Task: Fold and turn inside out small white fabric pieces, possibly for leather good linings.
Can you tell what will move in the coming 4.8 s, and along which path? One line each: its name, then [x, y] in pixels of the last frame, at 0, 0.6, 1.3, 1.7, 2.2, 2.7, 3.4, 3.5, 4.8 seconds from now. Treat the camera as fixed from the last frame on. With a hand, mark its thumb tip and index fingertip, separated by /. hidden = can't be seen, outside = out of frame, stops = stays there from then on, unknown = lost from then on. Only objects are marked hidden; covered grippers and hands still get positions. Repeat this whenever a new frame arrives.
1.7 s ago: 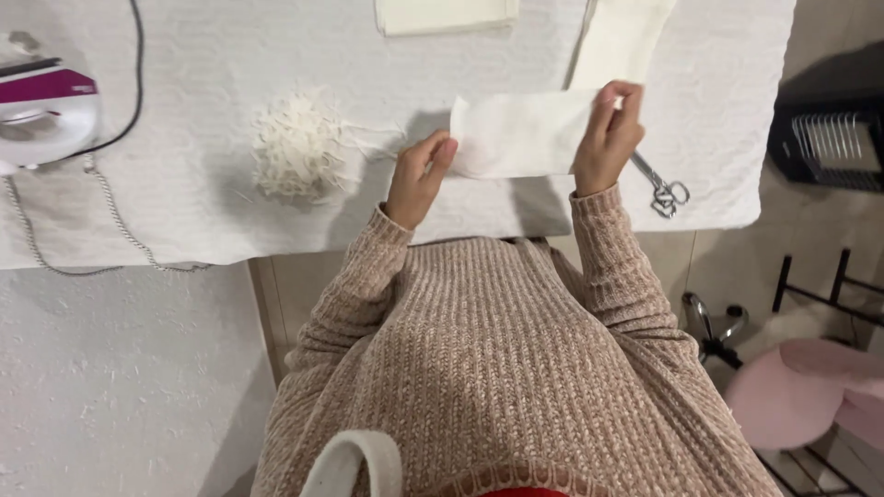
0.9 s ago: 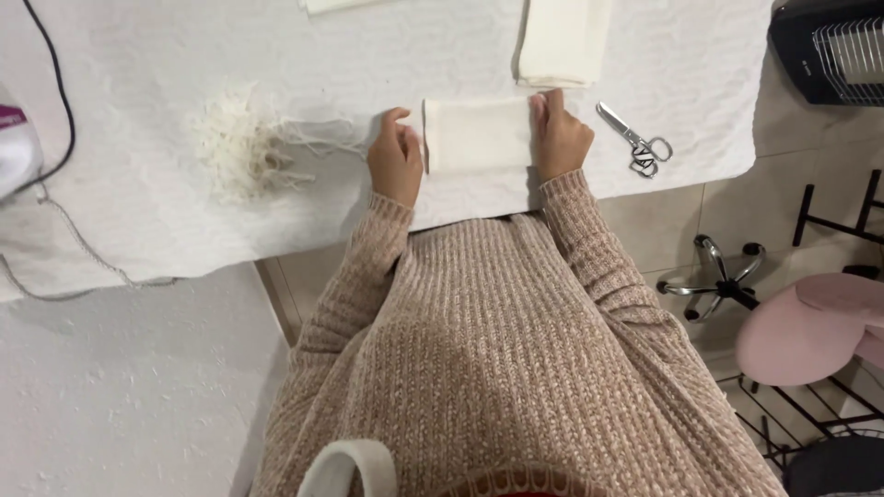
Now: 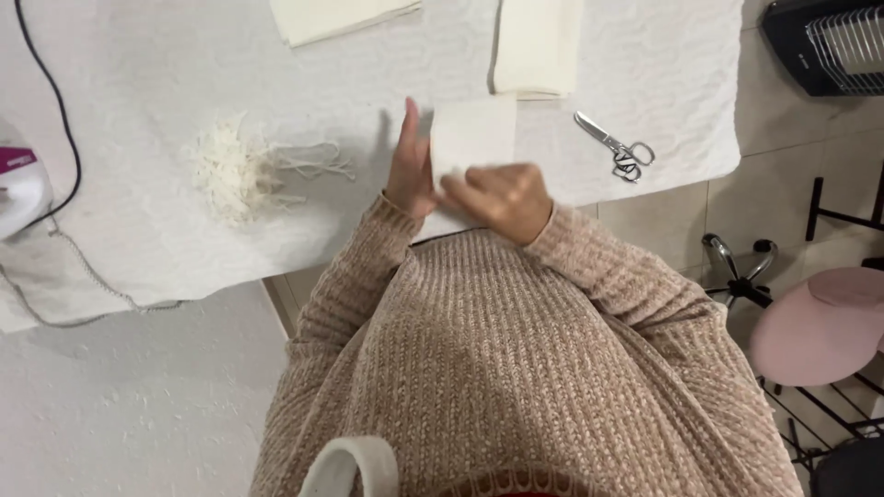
white fabric pouch: [472, 145] [563, 31] [562, 15] stops
white fabric pouch: [345, 14] [345, 14] outside outside [409, 62] [448, 103] [446, 128] [462, 118] [473, 150]
left hand: [409, 111]/[464, 121] [545, 10]/outside outside outside [426, 65]/[397, 35] [462, 112]/[447, 92] [429, 81]/[436, 80] [455, 113]/[451, 109] [421, 103]/[440, 81]
right hand: [445, 185]/[448, 178] [558, 86]/[566, 68] [568, 54]/[581, 41] outside [423, 46]/[442, 54] [458, 36]/[459, 49] [457, 74]/[470, 80] [457, 62]/[482, 55] [523, 112]/[516, 165]

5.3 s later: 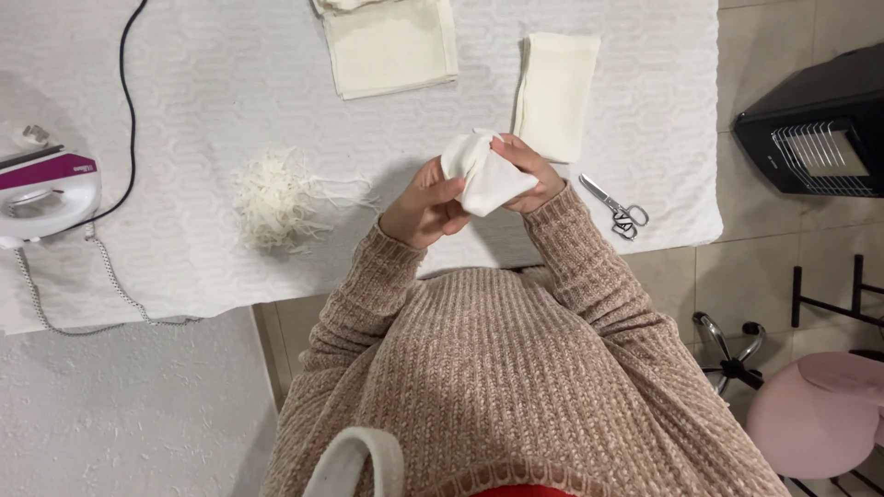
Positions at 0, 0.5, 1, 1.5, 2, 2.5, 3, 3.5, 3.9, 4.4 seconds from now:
white fabric pouch: [485, 173] [468, 159] [482, 140] [482, 144] [494, 142] [495, 150] [526, 159] [536, 152] [495, 155] [475, 182]
left hand: [463, 179]/[479, 159] [466, 173]/[479, 145] [443, 132]/[436, 116] [445, 140]/[448, 118] [414, 132]/[423, 124] [418, 139]/[423, 131] [504, 217]/[508, 178] [446, 192]/[424, 179] [460, 150]/[484, 164] [453, 148]/[458, 139]
right hand: [495, 139]/[486, 164] [518, 120]/[525, 98] [537, 121]/[533, 123] [526, 117]/[505, 118] [550, 109]/[541, 131] [561, 103]/[563, 142] [548, 99]/[565, 130] [620, 106]/[604, 130] [469, 204]/[476, 194] [463, 264]/[460, 242]

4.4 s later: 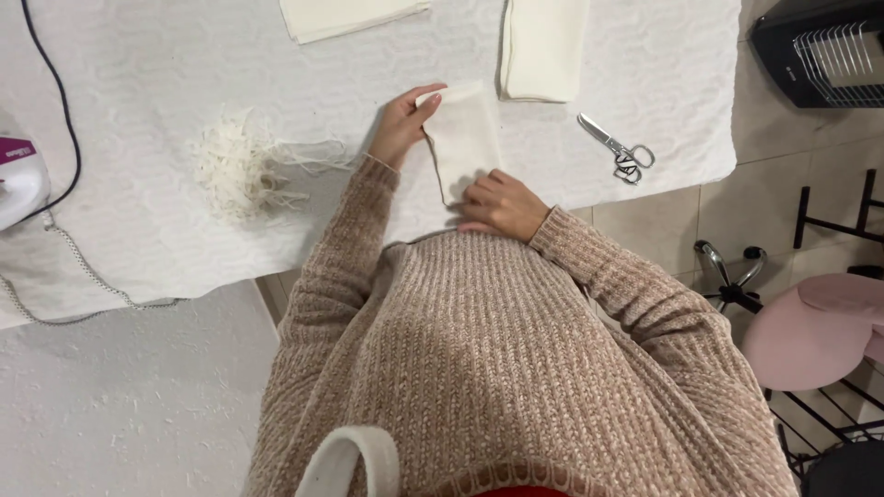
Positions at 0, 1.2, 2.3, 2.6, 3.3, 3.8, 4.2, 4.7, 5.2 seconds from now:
white fabric pouch: [464, 144] [543, 19] [534, 24] stops
white fabric pouch: [354, 14] [354, 14] outside [387, 63] [403, 94] [408, 118] [421, 113] [434, 127] [458, 144]
left hand: [439, 98]/[444, 86] outside outside [409, 104]/[403, 95] [410, 134]/[392, 103] [392, 85]/[370, 90] [407, 94]/[399, 79] [410, 142]/[427, 122] [408, 108]/[433, 129]
right hand: [457, 230]/[453, 206] [531, 81]/[534, 76] [484, 94]/[485, 91] [388, 64]/[399, 15] [391, 101]/[414, 81] [400, 119]/[420, 126] [426, 95]/[435, 108] [427, 94]/[429, 94] [475, 152]/[464, 142]

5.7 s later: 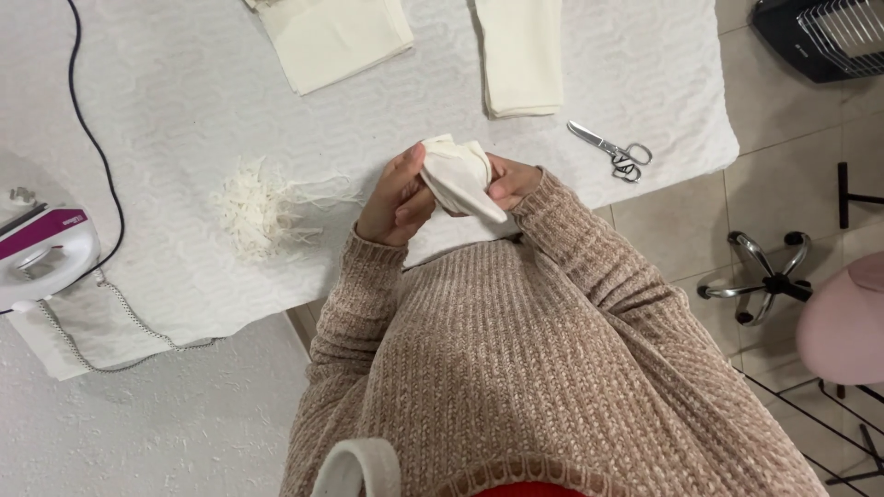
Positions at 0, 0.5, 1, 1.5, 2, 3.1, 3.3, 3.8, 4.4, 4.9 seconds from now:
white fabric pouch: [460, 177] [457, 182] [435, 169] [451, 124] [462, 138] [468, 159] [470, 163] [474, 160] [481, 185] [463, 190]
left hand: [417, 144]/[445, 152] [435, 175]/[451, 187] [396, 142]/[417, 143] [370, 117]/[366, 99] [400, 132]/[410, 142] [479, 186]/[490, 158] [487, 200]/[489, 158] [444, 183]/[475, 147] [454, 193]/[468, 172] [426, 192]/[434, 161]
right hand: [498, 194]/[446, 179] [457, 157]/[441, 142] [460, 140]/[449, 138] [494, 105]/[474, 96] [511, 93]/[505, 111] [499, 171]/[527, 155] [515, 176]/[525, 167] [525, 135]/[526, 110] [513, 150]/[514, 157] [497, 153]/[503, 162]

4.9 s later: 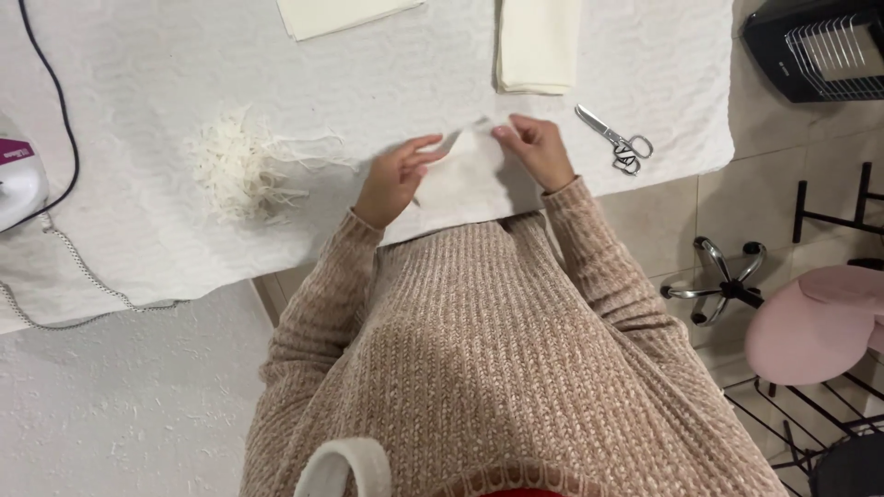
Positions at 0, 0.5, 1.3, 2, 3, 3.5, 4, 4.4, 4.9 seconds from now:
white fabric pouch: [460, 168] [495, 94] [472, 158] [472, 158] [541, 88] outside outside outside [569, 2]
white fabric pouch: [348, 14] [348, 14] [348, 14] [348, 14] [348, 14] [348, 14] [348, 14] [348, 14] outside
left hand: [422, 167]/[433, 134] [432, 129]/[426, 104] [471, 168]/[488, 148] [470, 185]/[482, 153] [511, 70]/[520, 37] [545, 56]/[542, 40] [544, 41]/[536, 5] outside outside
right hand: [499, 133]/[504, 144] [526, 144]/[538, 140] [514, 142]/[513, 152] [452, 186]/[462, 130] [574, 74]/[592, 57] outside outside outside outside

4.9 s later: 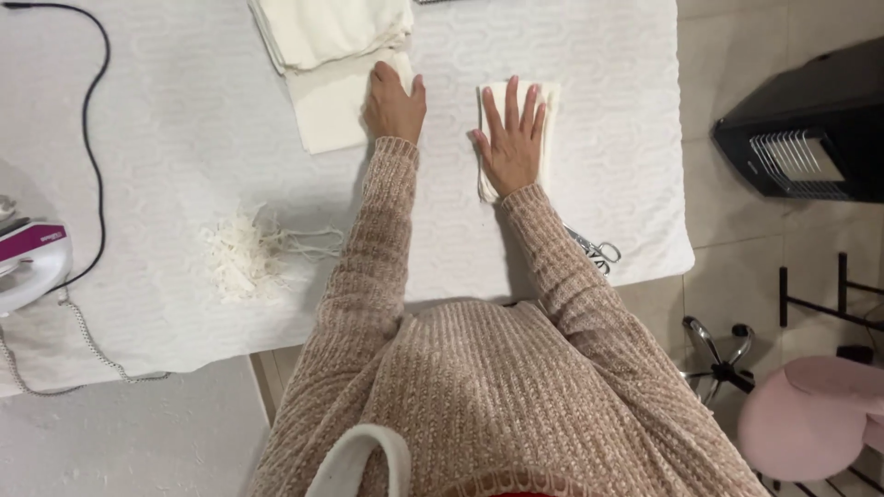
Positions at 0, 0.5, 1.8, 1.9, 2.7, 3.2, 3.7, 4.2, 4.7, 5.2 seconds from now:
white fabric pouch: [348, 102] [390, 137] [447, 290] [435, 306] [378, 411] [385, 469] outside outside outside [428, 445]
left hand: [415, 75]/[391, 73] [415, 125]/[411, 124] [450, 212]/[441, 206] [449, 195]/[428, 184] [424, 241]/[418, 259] [393, 225]/[399, 230] [434, 239]/[433, 255] [443, 243]/[427, 254] [416, 247]/[417, 238] [454, 270]/[458, 272]
right hand: [469, 130]/[485, 87] [429, 125]/[466, 76] [456, 191]/[481, 187] [448, 208]/[465, 216] [442, 256]/[479, 253] [436, 274]/[457, 259] [465, 211]/[484, 219] [458, 245]/[473, 249] [448, 254]/[455, 261] [445, 239]/[443, 217]

